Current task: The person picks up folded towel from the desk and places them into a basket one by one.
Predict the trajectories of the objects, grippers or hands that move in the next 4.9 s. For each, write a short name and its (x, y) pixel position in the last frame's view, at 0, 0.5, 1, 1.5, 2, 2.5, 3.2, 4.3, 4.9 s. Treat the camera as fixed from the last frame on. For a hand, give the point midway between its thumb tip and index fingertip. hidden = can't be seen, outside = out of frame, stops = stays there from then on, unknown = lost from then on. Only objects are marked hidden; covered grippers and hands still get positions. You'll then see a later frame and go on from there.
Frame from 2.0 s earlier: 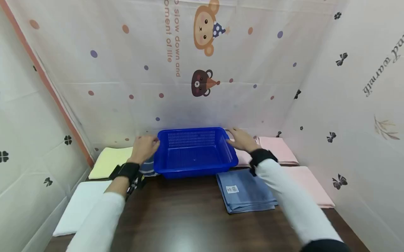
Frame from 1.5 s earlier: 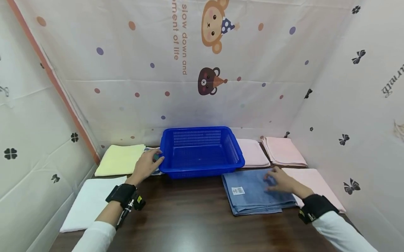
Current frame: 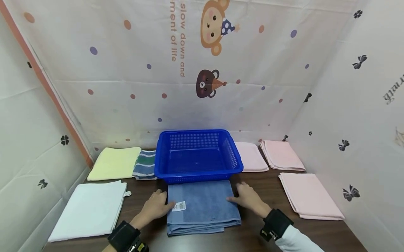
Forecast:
folded blue towel: (203, 206) (202, 207) (201, 206) (199, 205) (195, 157) (192, 141) (194, 155) (195, 158) (195, 158)
left hand: (170, 202) (172, 197) (171, 200) (164, 198) (159, 148) (164, 134) (172, 144) (167, 144) (158, 149)
right hand: (230, 199) (230, 204) (227, 200) (228, 193) (228, 148) (218, 131) (211, 147) unknown

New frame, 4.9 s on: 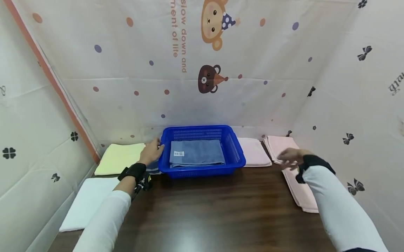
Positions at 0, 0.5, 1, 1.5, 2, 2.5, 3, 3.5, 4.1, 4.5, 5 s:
folded pink towel: (302, 191) (290, 196) (279, 200) (269, 205) (233, 202) (229, 203) (208, 206) (206, 206) (197, 209) stops
left hand: (162, 144) (161, 144) (161, 145) (161, 144) (161, 144) (161, 144) (161, 145) (151, 166) (176, 204) (177, 198) (183, 201)

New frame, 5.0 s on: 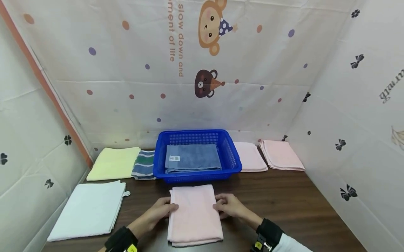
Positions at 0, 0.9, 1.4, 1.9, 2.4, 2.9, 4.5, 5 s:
folded pink towel: (194, 214) (197, 196) (201, 148) (207, 153) (208, 157) stops
folded pale pink towel: (251, 157) (251, 157) (251, 157) (251, 157) (251, 157) (251, 157) hidden (245, 183)
left hand: (179, 207) (178, 184) (186, 144) (195, 151) (197, 159) (184, 147) (156, 151) (156, 150)
right hand: (215, 205) (217, 186) (221, 143) (226, 148) (222, 153) (224, 151) unknown

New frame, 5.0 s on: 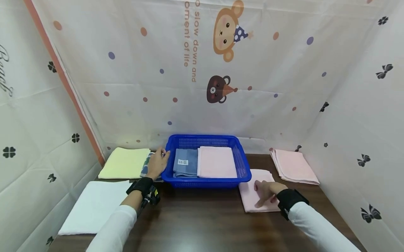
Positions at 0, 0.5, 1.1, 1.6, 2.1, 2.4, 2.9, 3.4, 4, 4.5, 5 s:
folded pale pink towel: (259, 190) (253, 209) (223, 217) (199, 217) (200, 218) (200, 218) (202, 217) (203, 218) (210, 219) (206, 220) (197, 164)
left hand: (167, 155) (167, 155) (167, 155) (166, 153) (163, 211) (177, 213) (180, 214) (181, 213) (188, 214) (186, 212) (177, 160)
right hand: (258, 200) (250, 218) (219, 230) (193, 228) (223, 219) (217, 220) (217, 218) (216, 219) (224, 218) (221, 213) (211, 160)

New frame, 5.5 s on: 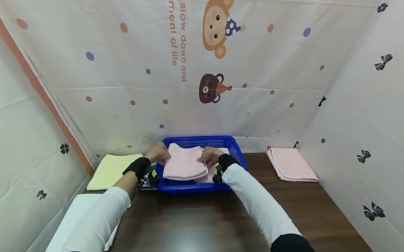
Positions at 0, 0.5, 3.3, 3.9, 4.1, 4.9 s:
folded pale pink towel: (185, 162) (185, 164) (174, 185) stops
folded pink towel with white edge: (292, 165) (292, 165) hidden (241, 227) (218, 228) (197, 230)
left hand: (169, 158) (172, 158) (158, 168) (158, 168) (158, 167) (179, 225)

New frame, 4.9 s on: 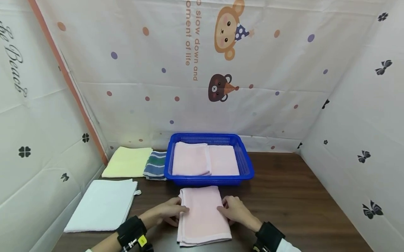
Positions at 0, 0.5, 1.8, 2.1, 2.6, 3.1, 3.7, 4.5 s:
folded pink towel with white edge: (203, 215) (203, 214) (199, 210) (200, 208) (205, 199) (218, 148) (220, 153) (221, 157)
left hand: (187, 211) (188, 206) (184, 204) (185, 200) (187, 185) (203, 143) (209, 150) (195, 152)
right hand: (222, 212) (223, 214) (218, 207) (221, 203) (230, 192) (238, 146) (241, 150) (243, 154)

